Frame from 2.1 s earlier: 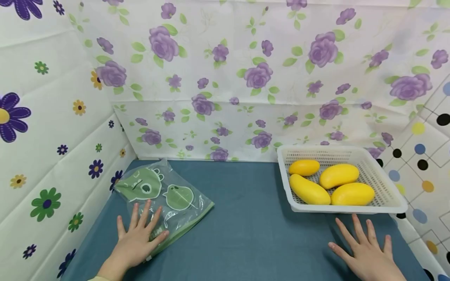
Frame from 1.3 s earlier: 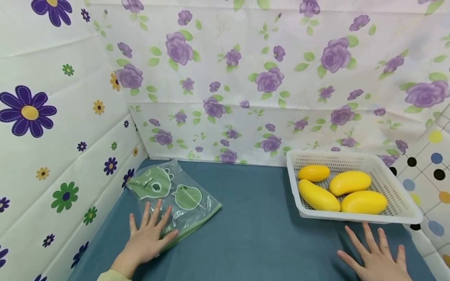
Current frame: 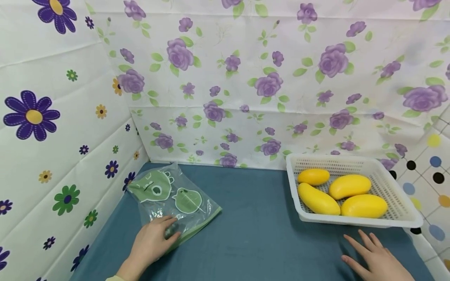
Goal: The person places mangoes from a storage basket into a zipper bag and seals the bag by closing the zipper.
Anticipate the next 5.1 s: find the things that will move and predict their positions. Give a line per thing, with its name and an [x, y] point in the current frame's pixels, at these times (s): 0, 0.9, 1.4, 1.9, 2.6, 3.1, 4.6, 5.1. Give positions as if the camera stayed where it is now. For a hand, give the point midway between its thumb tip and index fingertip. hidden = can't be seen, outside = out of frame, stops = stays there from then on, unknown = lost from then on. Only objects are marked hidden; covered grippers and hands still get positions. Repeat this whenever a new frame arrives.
clear zipper bag with green print: [175, 204] [175, 204] [175, 204] [175, 199] [186, 196] [196, 203] [222, 209] [227, 210]
left hand: [178, 225] [180, 235] [179, 234] [179, 220] [191, 210] [197, 224] [196, 234] [205, 235]
right hand: [335, 245] [327, 255] [327, 254] [324, 252] [324, 253] [324, 253] [296, 248] [273, 243]

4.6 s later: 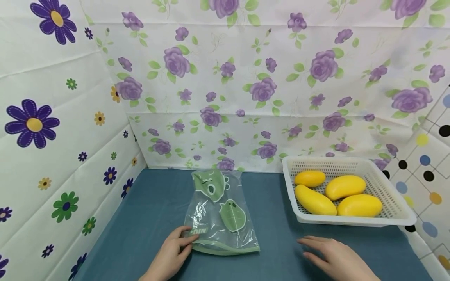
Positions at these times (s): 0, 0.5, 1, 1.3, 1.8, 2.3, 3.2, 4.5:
left hand: [195, 238] [204, 239] [202, 235] [203, 230] [199, 236] [198, 237] [185, 240] [184, 240]
right hand: [294, 248] [272, 245] [270, 237] [276, 235] [300, 222] [319, 206] [320, 203] [316, 198]

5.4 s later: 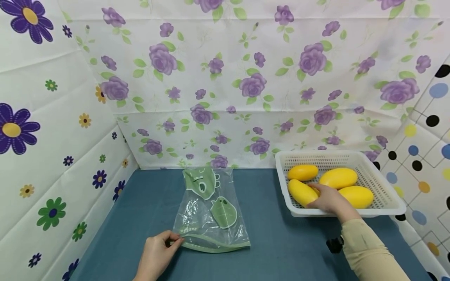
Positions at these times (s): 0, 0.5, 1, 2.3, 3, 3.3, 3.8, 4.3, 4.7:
long yellow mango: [306, 195] [305, 195] [305, 195] [305, 194] [303, 188] [303, 183] [305, 179] [308, 181] [307, 183]
right hand: [303, 193] [301, 192] [300, 192] [300, 192] [299, 186] [301, 182] [303, 179] [305, 182] [304, 183]

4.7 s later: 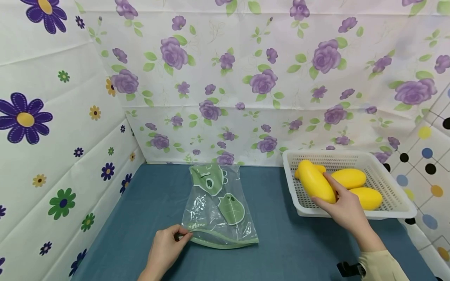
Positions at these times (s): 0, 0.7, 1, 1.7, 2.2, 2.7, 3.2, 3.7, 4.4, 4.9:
long yellow mango: [316, 183] [312, 183] [309, 187] [296, 196] [288, 200] [280, 206] [272, 214] [264, 222] [256, 231] [250, 244]
right hand: [313, 183] [309, 184] [305, 188] [292, 195] [284, 200] [277, 207] [269, 214] [261, 222] [255, 230] [248, 241]

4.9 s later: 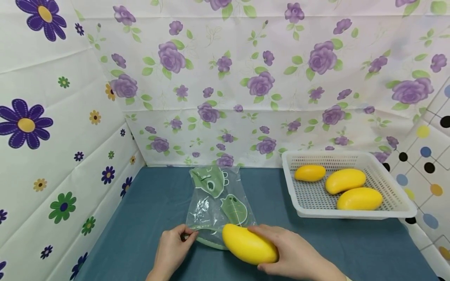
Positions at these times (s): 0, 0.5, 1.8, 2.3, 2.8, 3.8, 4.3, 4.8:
long yellow mango: [250, 245] [244, 253] [230, 243] [222, 236] [219, 226] [210, 204] [206, 199] [203, 192]
right hand: [248, 243] [242, 250] [229, 250] [225, 250] [221, 242] [211, 230] [206, 222] [203, 211]

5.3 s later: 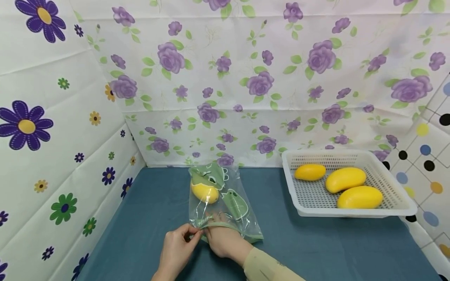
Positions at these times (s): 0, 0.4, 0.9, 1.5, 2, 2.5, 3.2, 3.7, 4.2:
right hand: [203, 221] [206, 237] [211, 230] [223, 222] [236, 216] [249, 211] [271, 206] [284, 203] [296, 198]

